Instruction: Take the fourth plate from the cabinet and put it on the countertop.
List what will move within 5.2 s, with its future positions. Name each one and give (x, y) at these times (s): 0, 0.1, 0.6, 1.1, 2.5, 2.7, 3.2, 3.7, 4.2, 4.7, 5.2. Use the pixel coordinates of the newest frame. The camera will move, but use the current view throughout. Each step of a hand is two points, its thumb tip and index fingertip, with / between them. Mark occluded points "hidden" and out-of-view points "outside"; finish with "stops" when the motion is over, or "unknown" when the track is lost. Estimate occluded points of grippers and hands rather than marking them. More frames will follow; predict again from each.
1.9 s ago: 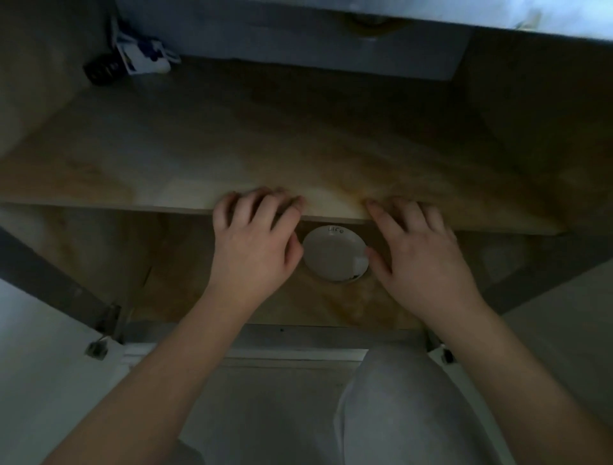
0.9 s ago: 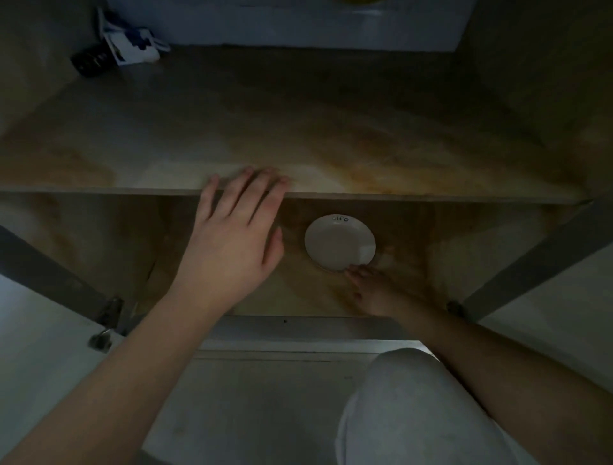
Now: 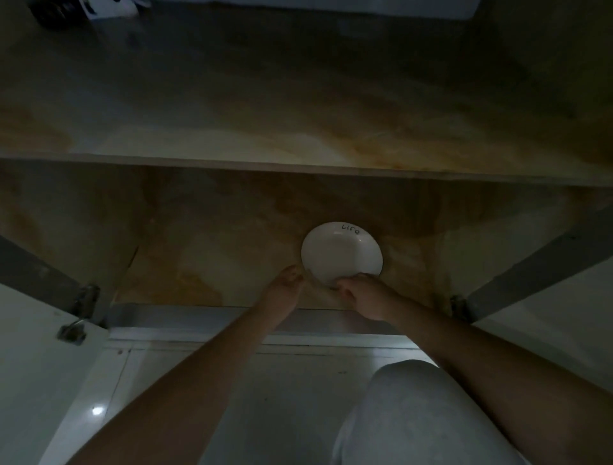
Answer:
white plate with "Life" lettering and cartoon rim: (342, 254) (341, 258) (340, 261) (335, 273) hidden hidden hidden hidden hidden hidden hidden
left hand: (300, 274)/(296, 267) (294, 265)/(295, 264) (275, 248)/(299, 260) (273, 252)/(290, 266) outside unknown
right hand: (346, 291)/(333, 283) (353, 279)/(344, 269) (375, 260)/(367, 261) (388, 262)/(369, 268) (275, 321)/(226, 349) outside unknown

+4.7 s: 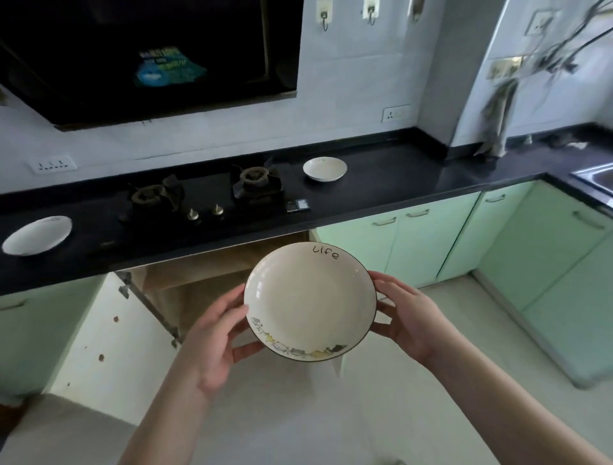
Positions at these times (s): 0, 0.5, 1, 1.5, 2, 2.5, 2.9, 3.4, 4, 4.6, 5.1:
white plate with "Life" lettering and cartoon rim: (310, 301) (501, 281) (589, 257) (490, 195) (468, 169) (435, 156) (396, 158) stops
left hand: (247, 307)/(253, 283) (426, 275)/(428, 254) (517, 251)/(519, 232) (445, 195)/(447, 181) (435, 172)/(433, 160) (408, 158)/(407, 153) (368, 156)/(370, 158) (369, 158)/(369, 164) (370, 158)/(370, 164) stops
right hand: (372, 285)/(360, 276) (579, 295)/(575, 270) outside (537, 200)/(533, 185) (501, 175)/(499, 160) (461, 152)/(455, 146) (418, 154)/(413, 150) (413, 161)/(410, 154) (408, 156)/(406, 155) (406, 153)/(404, 152) (414, 162)/(410, 157)

